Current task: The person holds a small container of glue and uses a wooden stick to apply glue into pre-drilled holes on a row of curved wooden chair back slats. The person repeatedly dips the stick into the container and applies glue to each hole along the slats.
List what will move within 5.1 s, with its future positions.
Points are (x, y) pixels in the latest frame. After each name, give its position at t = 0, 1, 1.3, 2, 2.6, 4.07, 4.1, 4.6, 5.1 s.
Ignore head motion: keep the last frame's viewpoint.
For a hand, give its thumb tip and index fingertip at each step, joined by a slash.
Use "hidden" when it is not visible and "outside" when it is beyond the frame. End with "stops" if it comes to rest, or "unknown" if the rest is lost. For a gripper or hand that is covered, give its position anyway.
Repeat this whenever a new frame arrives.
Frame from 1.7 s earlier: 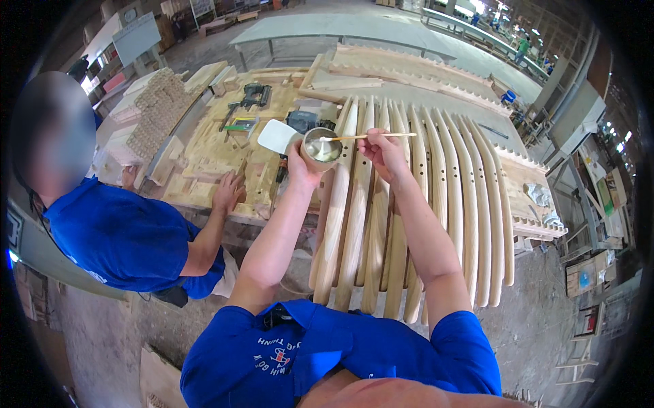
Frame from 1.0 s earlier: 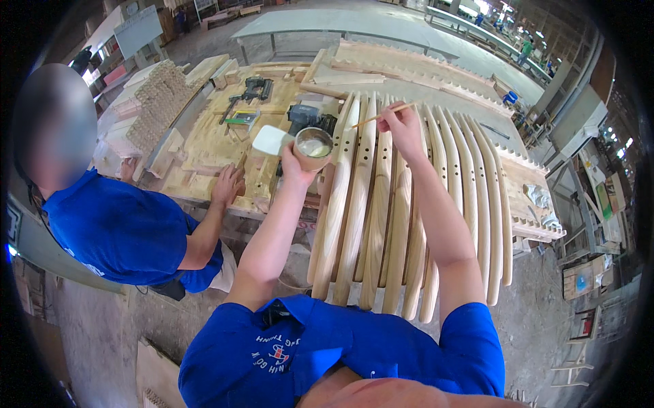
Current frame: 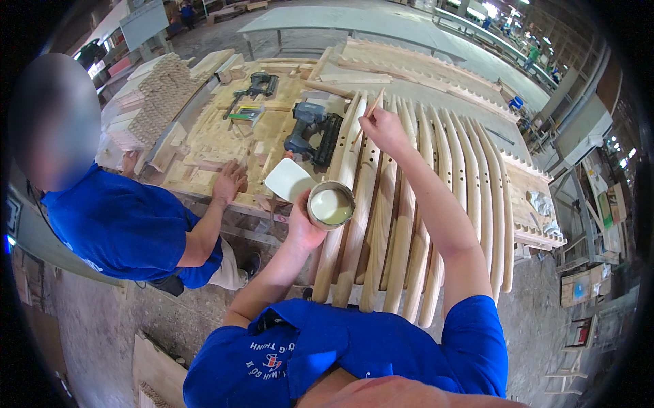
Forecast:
small round glue container with white flap: (330, 205) (329, 205) (329, 205) (323, 202) (311, 170) (337, 170) (338, 176) (358, 223) (360, 225)
thin wooden glue stick: (369, 115) (371, 107) (359, 120) (357, 117) (386, 115) (413, 120) (412, 120) (391, 124) (388, 116)
left hand: (306, 192)/(325, 184) (309, 193)/(325, 185) (308, 192)/(325, 185) (298, 190)/(320, 181) (289, 162)/(306, 151) (314, 159)/(332, 151) (314, 165)/(333, 157) (332, 208)/(350, 202) (334, 208)/(350, 203)
right hand: (363, 118)/(370, 121) (364, 110)/(371, 113) (356, 119)/(361, 120) (354, 122)/(357, 123) (383, 115)/(384, 116) (408, 116)/(408, 119) (405, 117)/(405, 121) (385, 128)/(389, 129) (382, 123)/(388, 123)

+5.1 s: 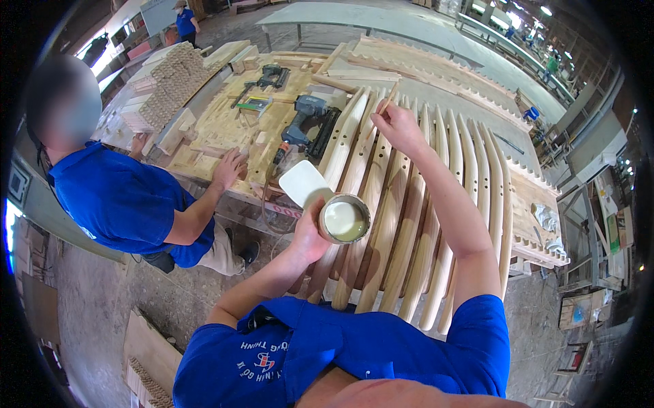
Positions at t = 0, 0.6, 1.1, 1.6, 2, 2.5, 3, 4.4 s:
small round glue container with white flap: (344, 219) (343, 220) (342, 219) (343, 219) (342, 218) (341, 216) (339, 214) (341, 139)
thin wooden glue stick: (381, 110) (383, 108) (385, 112) (378, 117) (367, 121) (385, 116) (377, 133) (391, 125)
right hand: (374, 116)/(381, 117) (377, 111)/(383, 112) (377, 117)/(382, 119) (370, 124)/(374, 125) (363, 129)/(368, 131) (375, 119)/(382, 122) (372, 135)/(376, 133) (400, 115)/(396, 125)

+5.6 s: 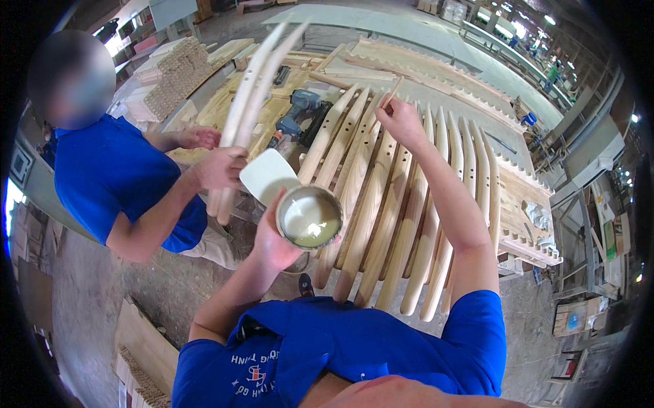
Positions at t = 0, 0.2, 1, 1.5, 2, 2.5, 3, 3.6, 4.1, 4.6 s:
small round glue container with white flap: (309, 217) (327, 236) (333, 241) (333, 242) (332, 244) (332, 244) (333, 244) (331, 242) (316, 175) (316, 168)
thin wooden glue stick: (384, 106) (381, 108) (376, 109) (386, 98) (397, 101) (370, 109) (370, 112) (393, 121) (390, 136) (370, 142)
left hand: (279, 193)/(313, 189) (302, 213)/(330, 213) (323, 227)/(330, 219) (311, 218)/(332, 218) (311, 221)/(330, 219) unknown
right hand: (378, 109)/(384, 110) (377, 112)/(384, 112) (373, 111)/(380, 112) (381, 103)/(386, 104) (389, 104)/(392, 107) (369, 112)/(374, 113) (367, 119)/(374, 121) (388, 128)/(385, 123) (377, 135)/(380, 137) (358, 140)/(361, 147)

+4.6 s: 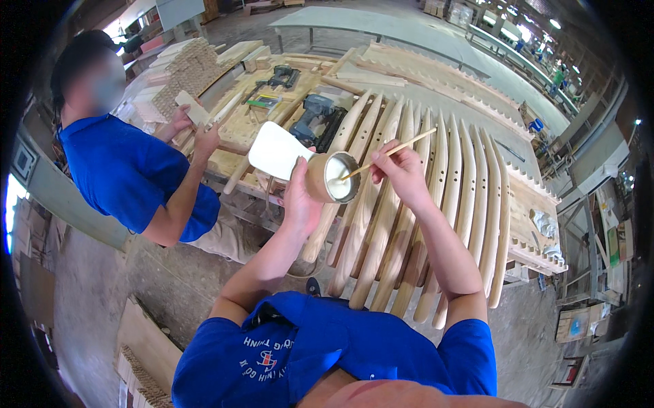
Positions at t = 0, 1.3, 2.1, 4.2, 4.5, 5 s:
small round glue container with white flap: (333, 177) (359, 155) (378, 147) (357, 158) (358, 160) (369, 158)
thin wooden glue stick: (388, 153) (410, 144) (421, 144) (389, 139) (402, 135) (411, 136)
left hand: (299, 159)/(313, 149) (331, 136)/(347, 130) (353, 129)/(378, 129) (338, 138)/(352, 136) (341, 139)/(354, 137) (349, 137)/(359, 135)
right hand: (377, 151)/(379, 158) (405, 139)/(402, 144) (428, 139)/(424, 145) (390, 142)/(391, 137) (394, 144)/(394, 138) (399, 134)/(400, 144)

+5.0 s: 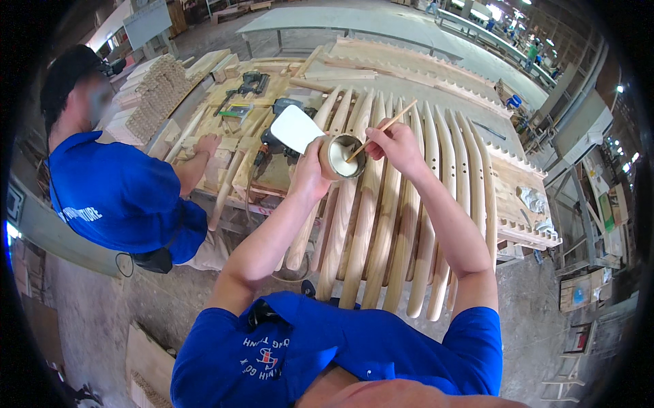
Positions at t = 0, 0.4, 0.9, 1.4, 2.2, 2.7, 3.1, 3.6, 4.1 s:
small round glue container with white flap: (342, 157) (342, 160) (345, 150) (345, 152) (343, 147) (342, 147) (349, 144) (354, 141) (360, 222)
thin wooden glue stick: (381, 131) (381, 138) (392, 141) (385, 139) (394, 129) (389, 137) (391, 139) (399, 139) (405, 123)
left hand: (319, 139)/(330, 135) (319, 141)/(330, 135) (321, 135)/(334, 129) (320, 134)/(331, 127) (318, 130)/(329, 124) (316, 133)/(330, 127) (324, 129)/(343, 124) (332, 127)/(345, 123) (342, 200)/(365, 200)
right hand: (369, 129)/(371, 140) (375, 133)/(373, 141) (396, 135)/(395, 137) (380, 134)/(376, 142) (385, 127)/(387, 131) (393, 133)/(392, 134) (396, 134)/(394, 140) (404, 136)/(403, 136) (398, 127)/(403, 130)

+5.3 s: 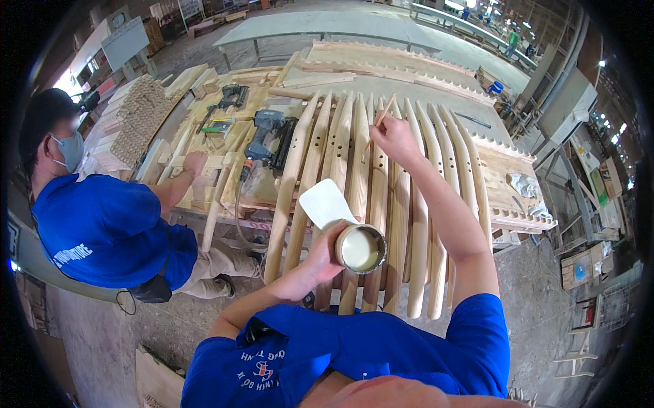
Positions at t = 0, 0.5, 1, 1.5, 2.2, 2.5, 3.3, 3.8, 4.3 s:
thin wooden glue stick: (379, 122) (384, 117) (376, 123) (386, 124) (393, 132) (406, 137) stops
right hand: (372, 128)/(379, 129) (375, 122)/(381, 125) (370, 131)/(376, 131) (377, 130)/(382, 132) (383, 141)/(387, 140) (397, 138)/(400, 139) (396, 132)/(398, 133) (400, 132)/(402, 131) (405, 130)/(405, 134)

